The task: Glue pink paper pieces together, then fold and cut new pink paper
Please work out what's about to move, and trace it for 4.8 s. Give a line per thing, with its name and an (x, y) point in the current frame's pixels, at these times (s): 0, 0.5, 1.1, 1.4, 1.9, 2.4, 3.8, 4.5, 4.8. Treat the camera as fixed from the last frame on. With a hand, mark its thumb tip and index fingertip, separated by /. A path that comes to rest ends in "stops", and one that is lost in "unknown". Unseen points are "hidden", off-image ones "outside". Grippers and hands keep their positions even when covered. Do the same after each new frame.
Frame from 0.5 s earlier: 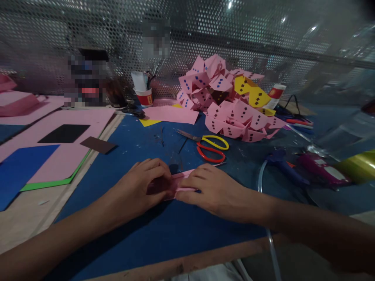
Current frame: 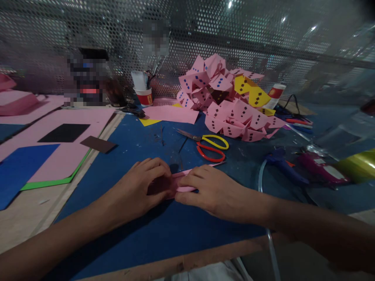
left hand: (171, 189)/(171, 183) (174, 189)/(171, 183) (174, 189)/(171, 184) (174, 189)/(171, 183) (175, 189)/(171, 184) (166, 192)/(170, 181) (162, 184)/(169, 180) (169, 173)/(169, 176) (167, 171)/(165, 175)
right hand: (188, 198)/(176, 199) (193, 196)/(179, 198) (196, 200)/(188, 199) (193, 195)/(188, 198) (192, 190)/(186, 192) (196, 189)/(185, 191) (194, 171)/(192, 172) (194, 171)/(193, 170) (195, 167)/(194, 167)

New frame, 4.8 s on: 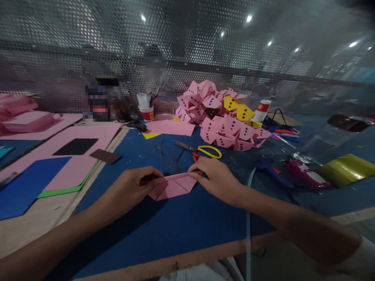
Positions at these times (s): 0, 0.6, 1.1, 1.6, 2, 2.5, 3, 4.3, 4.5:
folded pink paper piece: (173, 185) (176, 170) (176, 155) (169, 169) (168, 173) (166, 176) (162, 166) (151, 157) (151, 154)
red and yellow handled scissors: (200, 151) (200, 151) (200, 151) (200, 151) (200, 151) (200, 151) (200, 151) (197, 160) (198, 160)
left hand: (166, 179)/(164, 183) (158, 167)/(151, 171) (154, 162)/(155, 154) (166, 170)/(162, 175) (162, 166)/(163, 172) (163, 166)/(163, 170) (156, 161)/(157, 163) (146, 150)/(146, 157) (143, 148)/(143, 157)
right hand: (191, 174)/(190, 175) (199, 159)/(199, 162) (201, 152)/(201, 156) (192, 165)/(192, 168) (191, 172)/(190, 173) (191, 169)/(191, 172) (208, 157)/(205, 152) (205, 161)/(205, 154) (206, 163)/(205, 153)

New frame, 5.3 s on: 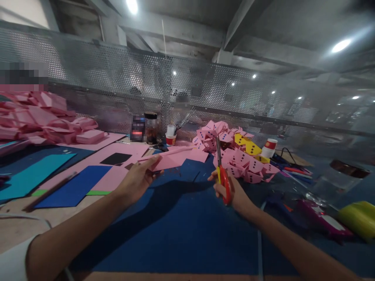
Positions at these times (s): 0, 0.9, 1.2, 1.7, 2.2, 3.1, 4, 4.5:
folded pink paper piece: (170, 158) (200, 173) (200, 173) (204, 171) (207, 176) stops
red and yellow handled scissors: (221, 172) (234, 174) (232, 175) (238, 172) (239, 176) (233, 176) (232, 178) (230, 179)
left hand: (161, 156)/(161, 157) (198, 172)/(196, 174) (199, 173)/(195, 175) (209, 194)/(199, 208) (194, 169)/(195, 168) (201, 181)/(197, 181) (193, 182)/(200, 185) (201, 188)/(196, 188)
right hand: (212, 186)/(213, 176) (209, 178)/(218, 181) (210, 179)/(218, 181) (215, 176)/(223, 178) (213, 181)/(220, 181) (211, 182)/(219, 181) (211, 182)/(218, 182) (210, 183)/(217, 183)

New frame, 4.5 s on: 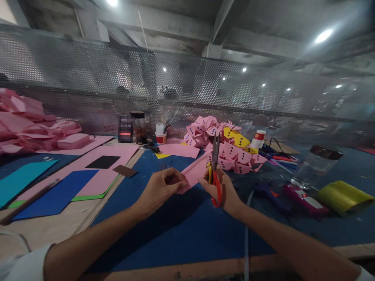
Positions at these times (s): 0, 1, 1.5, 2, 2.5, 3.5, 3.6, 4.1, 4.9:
folded pink paper piece: (194, 172) (191, 172) (190, 177) (189, 176) (175, 159) (173, 155) (174, 156) (168, 152) (176, 157)
red and yellow handled scissors: (214, 172) (214, 171) (215, 171) (214, 172) (208, 182) (203, 183) stops
left hand: (189, 183)/(184, 183) (190, 184)/(182, 177) (189, 182)/(183, 185) (189, 183)/(181, 188) (176, 165)/(168, 169) (175, 160)/(168, 167) (176, 162)/(170, 168) (170, 159)/(165, 160) (177, 161)/(169, 171)
right hand: (198, 177)/(205, 177) (198, 178)/(205, 177) (199, 177)/(207, 176) (198, 179)/(206, 177) (199, 185)/(209, 186) (198, 191)/(210, 190) stops

